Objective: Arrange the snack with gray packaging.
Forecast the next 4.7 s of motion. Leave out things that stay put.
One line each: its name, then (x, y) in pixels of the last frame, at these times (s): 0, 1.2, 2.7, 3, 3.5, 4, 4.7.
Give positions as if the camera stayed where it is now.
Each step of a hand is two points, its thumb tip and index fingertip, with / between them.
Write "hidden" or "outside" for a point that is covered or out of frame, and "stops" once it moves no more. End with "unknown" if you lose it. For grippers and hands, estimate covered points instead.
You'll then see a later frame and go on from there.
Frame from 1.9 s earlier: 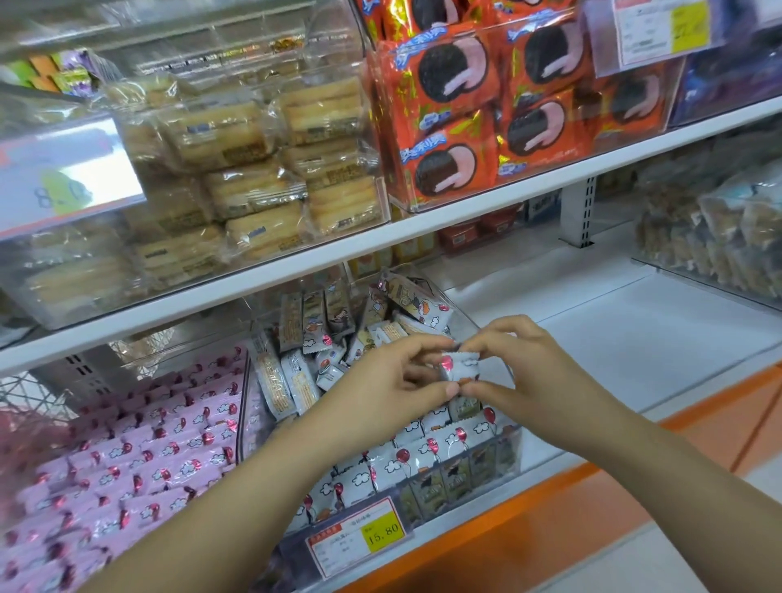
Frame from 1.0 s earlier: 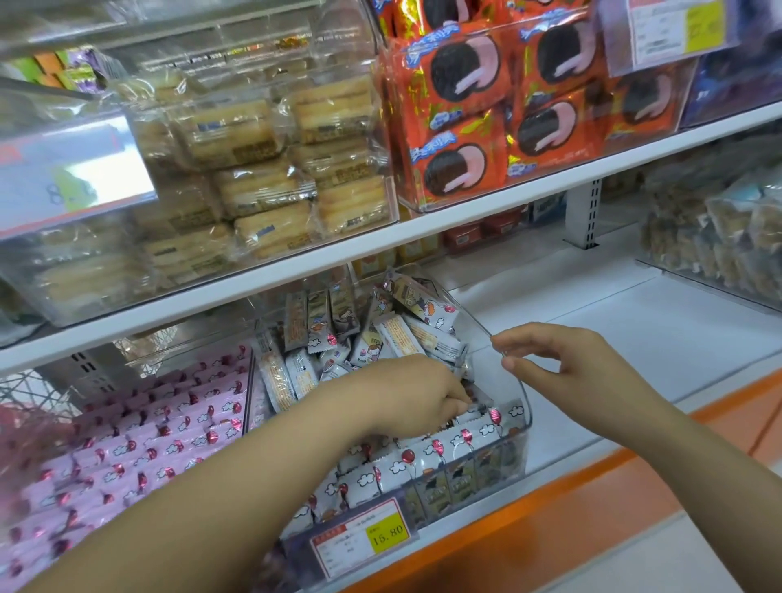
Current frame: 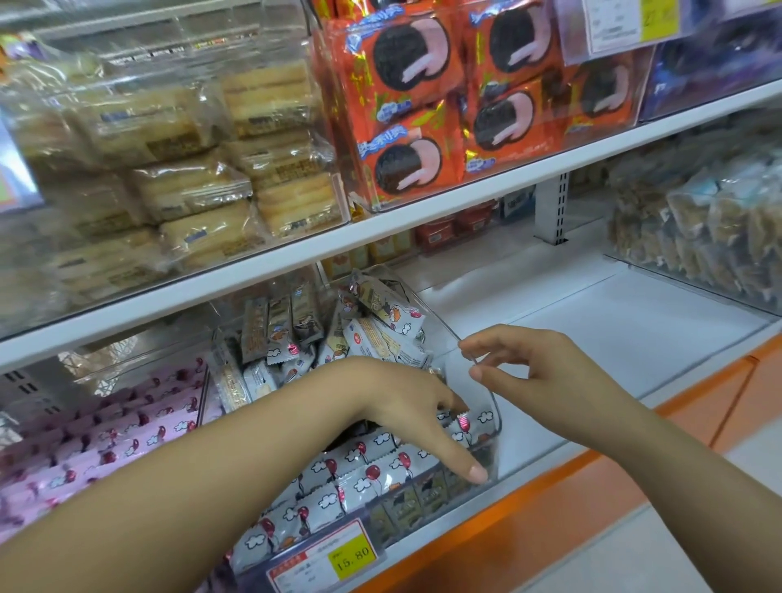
gray snack packet with red balloon print: (475, 423) (481, 417) (444, 410) stops
gray snack packet with red balloon print: hidden hidden (404, 343) (440, 344) (436, 320) (425, 352) (439, 366)
left hand: (485, 465)/(466, 396) (492, 438)/(466, 397) (371, 376)/(378, 333) (393, 380)/(404, 345) (428, 321)/(411, 288) (432, 347)/(410, 317) (441, 366)/(431, 350)
right hand: (463, 364)/(452, 349) (458, 375)/(452, 348) (448, 361)/(440, 314) (469, 338)/(465, 286) (465, 342)/(480, 324) (448, 390)/(438, 404) (466, 357)/(451, 339)

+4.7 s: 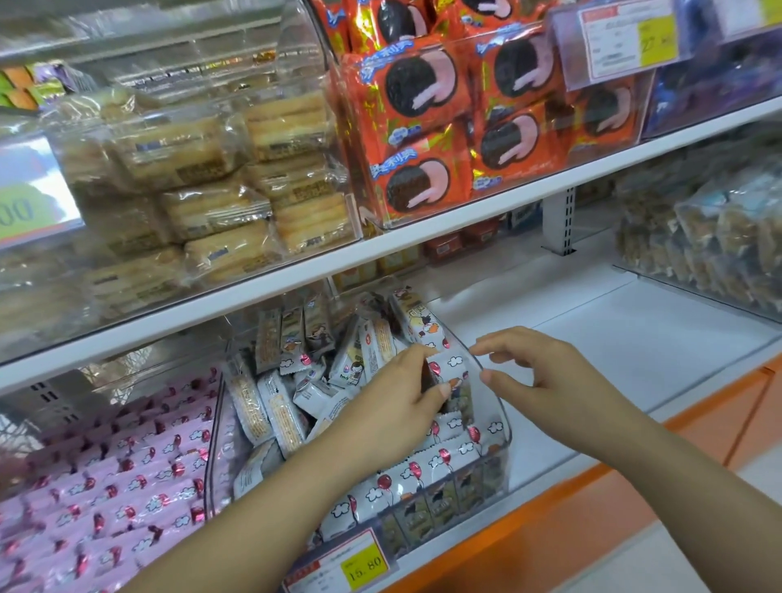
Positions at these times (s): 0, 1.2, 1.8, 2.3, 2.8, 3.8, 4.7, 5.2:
gray snack packet with red balloon print: (448, 377) (453, 407) hidden hidden hidden hidden hidden hidden
gray snack packet with yellow cartoon print: (418, 317) (418, 317) (418, 317) (418, 317) (403, 334) stops
left hand: (451, 377)/(441, 360) (465, 407)/(453, 430) (437, 395)/(434, 342) (416, 387)/(422, 347) (388, 380)/(415, 347) (416, 384)/(445, 357) (415, 387)/(420, 362) (434, 396)/(452, 371)
right hand: (475, 369)/(460, 350) (461, 381)/(447, 348) (451, 369)/(433, 329) (442, 349)/(393, 313) (434, 355)/(410, 329) (447, 350)/(435, 337) (447, 353)/(436, 341) (446, 365)/(431, 350)

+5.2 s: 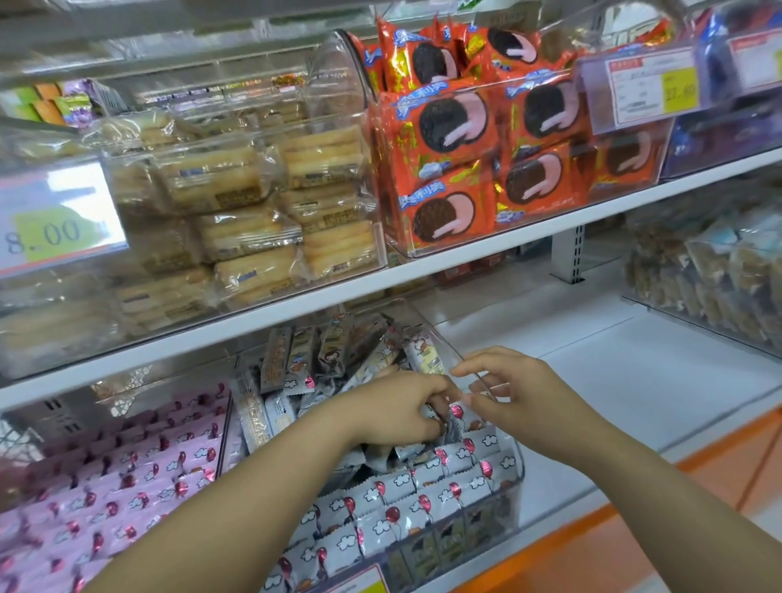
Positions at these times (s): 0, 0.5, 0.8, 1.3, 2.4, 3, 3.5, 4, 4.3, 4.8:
gray snack packet with yellow cartoon print: (425, 356) (425, 356) (425, 356) (425, 356) (424, 370) (402, 349) (446, 348) (452, 365) stops
left hand: (445, 425)/(463, 399) (464, 410)/(437, 432) (462, 418)/(448, 429) (461, 398)/(436, 412) (427, 365)/(427, 322) (400, 341)/(388, 325) (416, 350)/(417, 330) (435, 373)/(430, 359) (404, 362)/(404, 331) (387, 355)/(374, 350)
right hand: (459, 393)/(445, 378) (459, 398)/(454, 397) (461, 399)/(453, 394) (462, 394)/(454, 388) (458, 392)/(442, 379) (461, 366)/(464, 317) (458, 351)/(465, 311) (456, 370)/(451, 338) (462, 361)/(457, 327) (461, 362)/(461, 331)

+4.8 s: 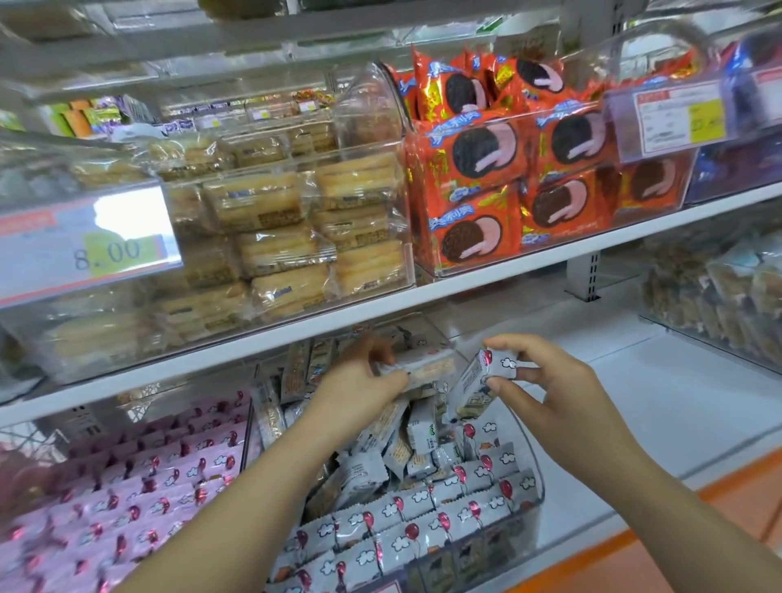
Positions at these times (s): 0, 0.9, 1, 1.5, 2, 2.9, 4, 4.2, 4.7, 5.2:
gray snack packet with yellow cartoon print: (481, 381) (486, 382) (487, 382) (470, 400) (470, 403) (479, 397) (469, 404) stops
gray snack packet with yellow cartoon print: (422, 369) (449, 374) (449, 369) (426, 364) (443, 391) (426, 380) (426, 380) (426, 380) hidden hidden
gray snack packet with red logo: hidden hidden hidden hidden hidden hidden hidden hidden (372, 447) (405, 455)
left hand: (407, 370)/(394, 364) (472, 420)/(457, 350) (470, 401)/(448, 346) (442, 382)/(428, 351) (450, 400)/(458, 387) (439, 456)/(463, 433) (439, 458)/(442, 415) (437, 440)/(439, 407) (380, 387)/(383, 398) (447, 381)/(462, 358)
right hand: (482, 379)/(484, 350) (488, 376)/(486, 361) (485, 377)/(482, 362) (458, 396)/(435, 364) (457, 402)/(435, 365) (482, 396)/(452, 368) (481, 403)/(451, 369) stops

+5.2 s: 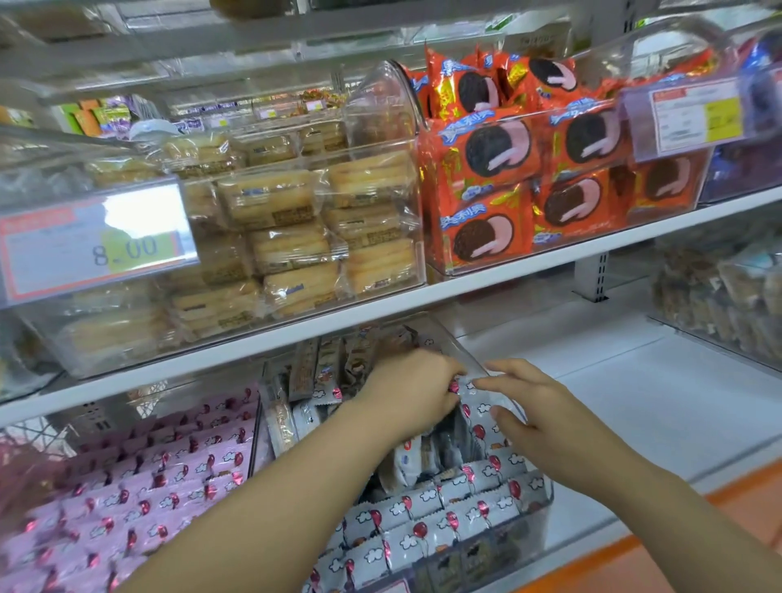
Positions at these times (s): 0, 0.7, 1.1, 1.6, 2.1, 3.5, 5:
gray snack packet with red logo: (409, 455) (409, 455) (409, 455) (424, 451) (417, 436) (437, 396) (438, 436)
left hand: (456, 381)/(471, 357) (461, 392)/(462, 386) (461, 403)/(468, 402) (447, 403)/(456, 375) (437, 468)/(439, 428) (460, 407)/(449, 353) (419, 425)/(445, 423)
right hand: (486, 402)/(463, 373) (487, 402)/(464, 376) (494, 402)/(468, 389) (485, 414)/(467, 391) (512, 440)/(461, 415) (450, 427)/(455, 360) (446, 441)/(430, 415)

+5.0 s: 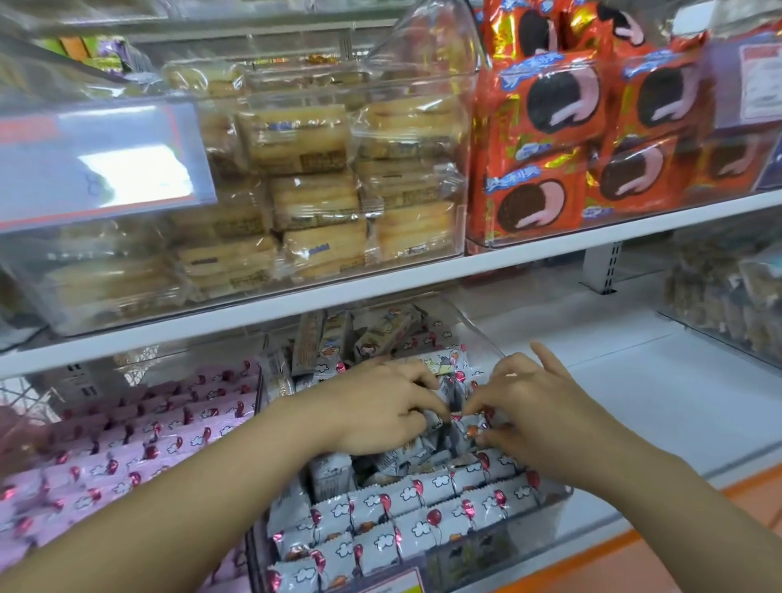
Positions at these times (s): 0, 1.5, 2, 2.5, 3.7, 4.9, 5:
gray snack packet with red logo: hidden (346, 427) (464, 378) hidden hidden hidden hidden
gray snack packet with cartoon print: (331, 474) (302, 491) (290, 451) (334, 423) (282, 432) (285, 443) (284, 442)
gray snack packet with tan label: hidden hidden hidden hidden (301, 457) (300, 405) (353, 375)
left hand: (431, 409)/(456, 409) (315, 523)/(327, 447) (274, 453)/(308, 422) (272, 383)/(289, 365) (263, 415)/(282, 387) (256, 429)/(275, 406) (257, 427)/(274, 405)
right hand: (460, 427)/(442, 399) (360, 402)/(346, 379) (464, 404)/(470, 383) (378, 454)/(374, 358) (385, 416)/(367, 419) (321, 405)/(319, 365) (360, 368)/(356, 348)

